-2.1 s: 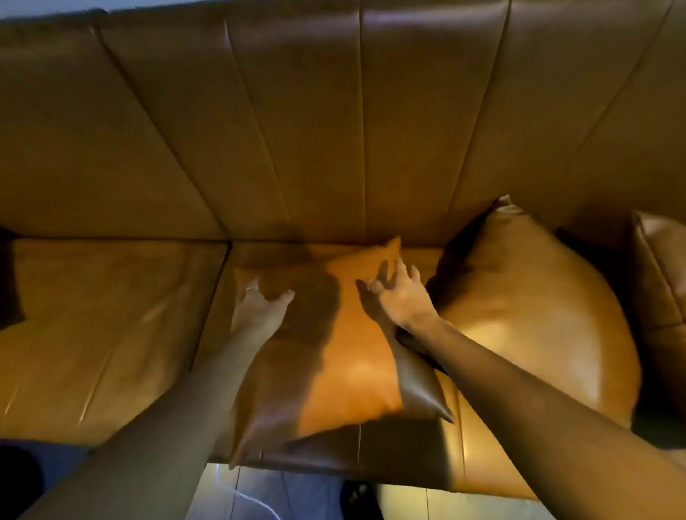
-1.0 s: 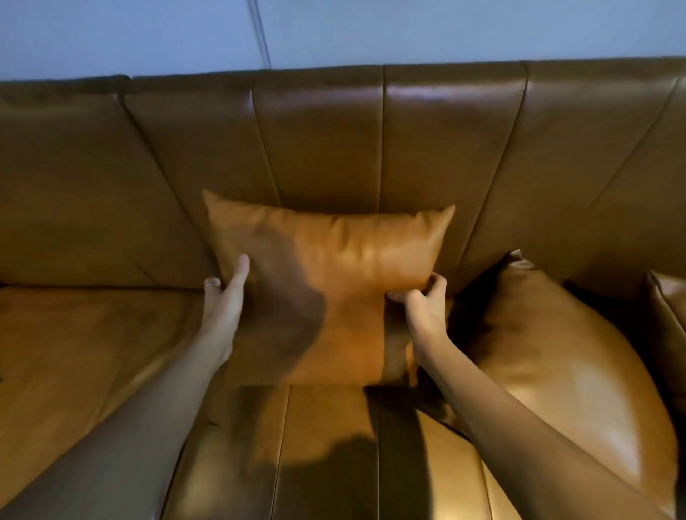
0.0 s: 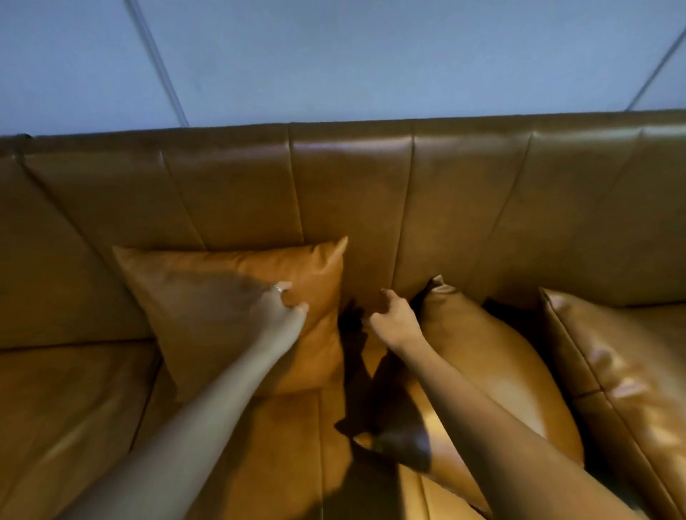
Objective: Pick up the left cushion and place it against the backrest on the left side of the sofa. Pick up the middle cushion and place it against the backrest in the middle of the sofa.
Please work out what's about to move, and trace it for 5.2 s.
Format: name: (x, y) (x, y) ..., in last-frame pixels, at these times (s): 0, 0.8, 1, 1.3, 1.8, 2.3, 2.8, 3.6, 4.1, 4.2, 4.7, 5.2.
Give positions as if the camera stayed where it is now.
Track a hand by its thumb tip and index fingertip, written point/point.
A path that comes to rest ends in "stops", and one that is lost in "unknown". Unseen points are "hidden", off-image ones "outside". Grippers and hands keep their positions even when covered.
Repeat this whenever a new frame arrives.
brown leather cushion: (477, 391) (468, 409) (468, 409) (485, 412) (461, 334) (438, 306) (436, 310) (400, 297) stops
brown leather cushion: (627, 391) (627, 391) (627, 391) (627, 391) (627, 391) (627, 391) (627, 391) (660, 409) outside outside outside outside
left hand: (308, 304)/(297, 284) (463, 388)/(398, 375) (469, 384)/(414, 388) (460, 379)/(447, 393) (514, 281)/(490, 288) (478, 288)/(450, 231) (473, 274)/(456, 241) (609, 319)/(594, 270) outside/(685, 366) outside/(682, 360) outside outside
right hand: (370, 320)/(382, 291) (497, 369)/(503, 343) (511, 353)/(517, 336) (539, 358)/(537, 330) (560, 278)/(570, 274) (526, 291)/(557, 249) (537, 301)/(546, 260) (611, 322)/(615, 315) outside outside outside outside

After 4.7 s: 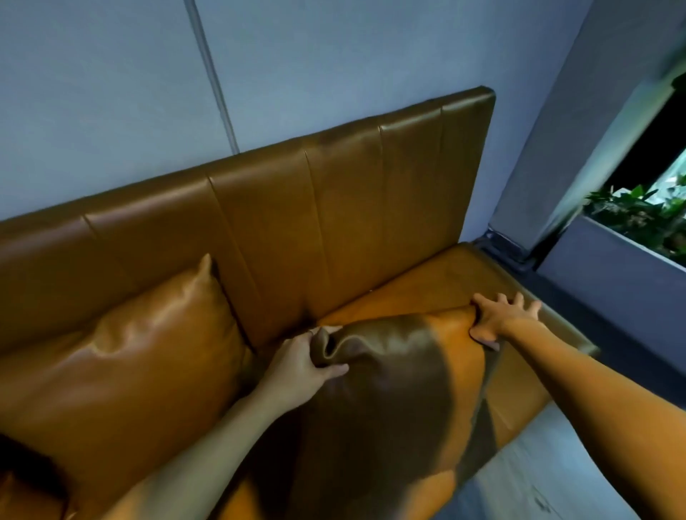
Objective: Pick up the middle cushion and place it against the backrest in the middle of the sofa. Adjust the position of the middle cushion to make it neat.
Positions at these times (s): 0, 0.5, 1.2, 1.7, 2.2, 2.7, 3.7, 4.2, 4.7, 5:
brown leather cushion: (391, 413) (371, 339) (351, 281) (352, 286) (354, 287) (352, 289) (390, 271) (389, 269) (405, 256) (405, 256)
left hand: (349, 367)/(344, 335) (324, 301)/(310, 270) (303, 250)/(274, 264) (296, 256)/(275, 268) (304, 261)/(282, 278) (308, 255)/(288, 268) (357, 224)/(332, 244) (340, 228)/(319, 240) (221, 268)/(221, 273) (108, 317)/(101, 326)
right hand: (490, 343)/(471, 303) (432, 238)/(436, 234) (393, 224)/(410, 199) (384, 220)/(407, 200) (381, 221)/(414, 203) (383, 214)/(397, 207) (428, 199)/(443, 195) (428, 202)/(449, 190) (309, 248)/(311, 229) (223, 290)/(238, 270)

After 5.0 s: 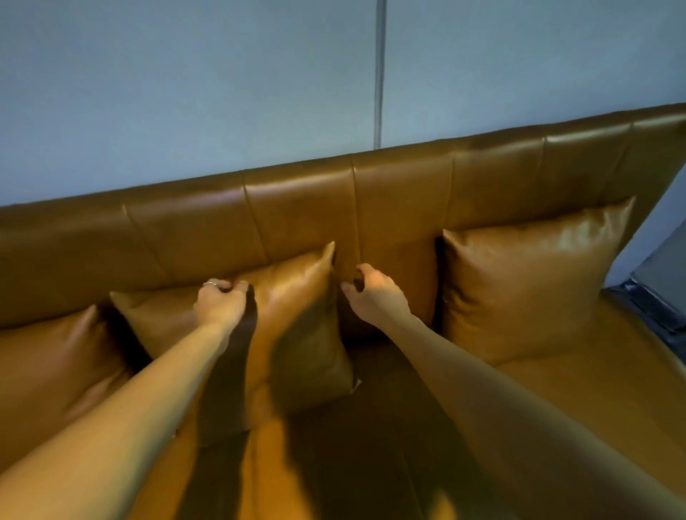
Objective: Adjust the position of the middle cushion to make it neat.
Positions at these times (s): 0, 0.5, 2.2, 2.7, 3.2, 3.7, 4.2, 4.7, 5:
orange-brown leather cushion: (48, 386) (48, 386) (48, 386) (48, 386) (84, 395) (74, 396) (29, 401) stops
brown leather cushion: (252, 338) (255, 347) (287, 337) (303, 329) stops
left hand: (243, 280)/(234, 286) (163, 301)/(146, 319) (183, 304)/(162, 295) unknown
right hand: (343, 281)/(358, 264) (296, 279)/(327, 275) (300, 292)/(317, 258) (137, 334)/(147, 308) (35, 345)/(105, 329) (36, 339)/(90, 328) outside/(57, 329) (11, 342)/(66, 327) (16, 346)/(71, 324)

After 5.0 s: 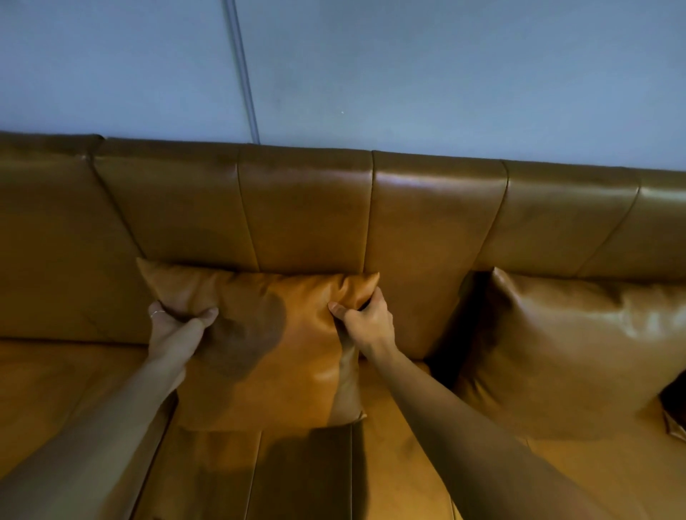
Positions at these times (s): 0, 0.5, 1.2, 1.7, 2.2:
brown leather cushion: (573, 354) (573, 354) (573, 354) (571, 360) (547, 355)
left hand: (217, 306)/(178, 296) (214, 308)/(174, 295) (452, 268)/(440, 230) (529, 283)/(480, 284) (499, 286)/(466, 288)
right hand: (329, 300)/(358, 287) (327, 302)/(358, 284) (486, 294)/(492, 279) (543, 335)/(562, 281) (529, 337)/(546, 279)

